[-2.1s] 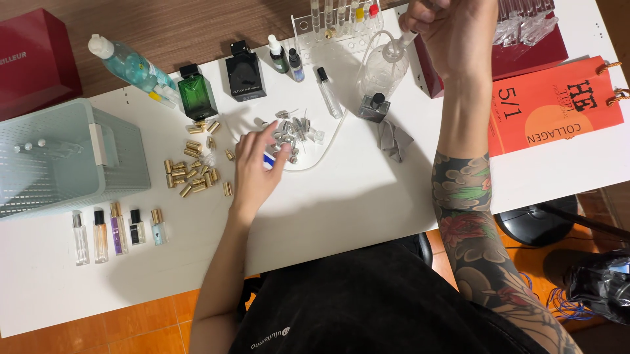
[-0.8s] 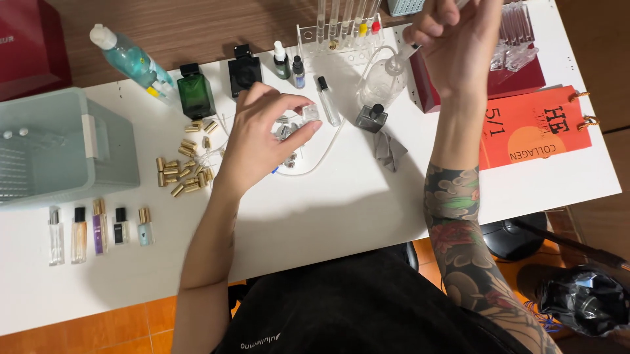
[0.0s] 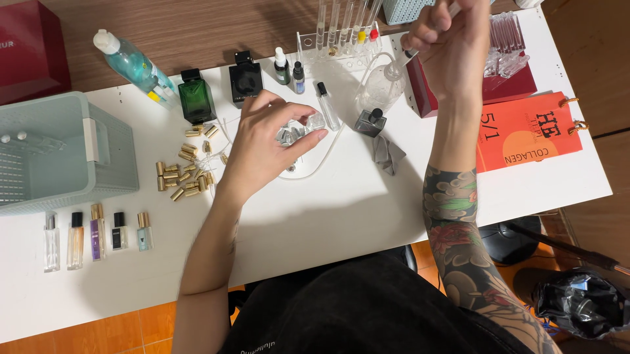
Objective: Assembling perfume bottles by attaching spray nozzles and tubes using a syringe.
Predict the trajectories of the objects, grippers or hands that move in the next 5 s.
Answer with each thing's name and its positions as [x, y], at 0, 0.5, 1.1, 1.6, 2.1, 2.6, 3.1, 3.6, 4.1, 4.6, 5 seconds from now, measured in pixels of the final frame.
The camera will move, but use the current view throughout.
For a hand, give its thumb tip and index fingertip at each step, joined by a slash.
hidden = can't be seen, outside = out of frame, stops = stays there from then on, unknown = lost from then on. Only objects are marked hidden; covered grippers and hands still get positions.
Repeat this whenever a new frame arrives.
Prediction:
clear plastic syringe: [429, 35] [373, 83] [355, 92] [349, 96] [334, 105] [310, 134] [325, 149] [342, 166] stops
small clear glass perfume bottle: [314, 122] [322, 127] [322, 128] [325, 128] [313, 126] [256, 97] [258, 95] [264, 97] [265, 98] [291, 117] [292, 118]
silver spray nozzle with dip tube: hidden hidden hidden hidden hidden hidden hidden hidden [334, 128] [329, 76] [303, 99]
left hand: [322, 135]/[310, 117] [333, 139]/[323, 119] [336, 140]/[322, 121] [336, 141]/[322, 122] [324, 136]/[312, 115] [270, 105]/[247, 87] [270, 106]/[250, 92] [279, 108]/[258, 90] [279, 109]/[259, 89] [302, 131]/[289, 104] [302, 133]/[290, 110]
right hand: outside/[449, 29] [446, 24]/[427, 69] [415, 38]/[410, 89] [400, 52]/[396, 72] [415, 60]/[392, 48] [323, 128]/[323, 110] [344, 139]/[339, 126] [319, 140]/[311, 128] [329, 135]/[328, 125] [334, 81]/[338, 60] [309, 106]/[304, 85]

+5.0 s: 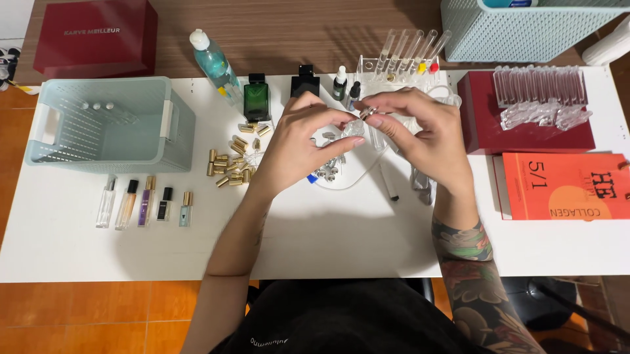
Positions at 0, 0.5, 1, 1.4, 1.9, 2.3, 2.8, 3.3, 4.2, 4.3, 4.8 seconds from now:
small clear glass perfume bottle: [353, 128] [351, 127] [352, 129] [352, 131] [360, 129] [360, 127] [360, 128] [400, 102] [440, 96] [440, 100] [428, 111]
silver spray nozzle with dip tube: [367, 113] [361, 118] [360, 123] [359, 125] [370, 116] [373, 107] [363, 105] [413, 82] [450, 78] [449, 85] [435, 101]
left hand: [358, 143]/[351, 121] [356, 143]/[345, 121] [356, 148]/[346, 124] [356, 151]/[346, 125] [362, 152]/[354, 122] [361, 150]/[354, 129] [358, 148]/[358, 130] [337, 117]/[349, 116] [258, 93]/[262, 139] [276, 81]/[269, 123] [310, 26]/[279, 47]
right hand: [371, 120]/[371, 102] [360, 128]/[359, 103] [356, 133]/[372, 84] [359, 138]/[366, 91] [364, 127]/[391, 102] [374, 116]/[362, 102] [375, 116]/[353, 106] [405, 93]/[410, 89] [471, 63]/[437, 69] [468, 68]/[436, 73] [451, 84]/[451, 84]

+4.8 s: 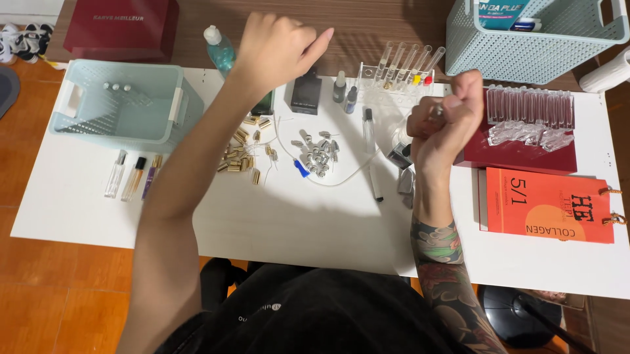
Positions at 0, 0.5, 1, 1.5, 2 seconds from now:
small clear glass perfume bottle: [431, 120] [448, 108] [449, 112] [396, 143] [445, 107]
silver spray nozzle with dip tube: [438, 111] [457, 101] [460, 101] [457, 99] [454, 97]
left hand: [326, 32]/[296, 50] [331, 30]/[304, 41] [335, 43]/[299, 53] [340, 41]/[320, 44] [313, 18]/[315, 46]
right hand: [454, 95]/[455, 96] [477, 85]/[467, 98] [481, 90]/[468, 102] [395, 131]/[408, 131] [480, 88]/[466, 102]

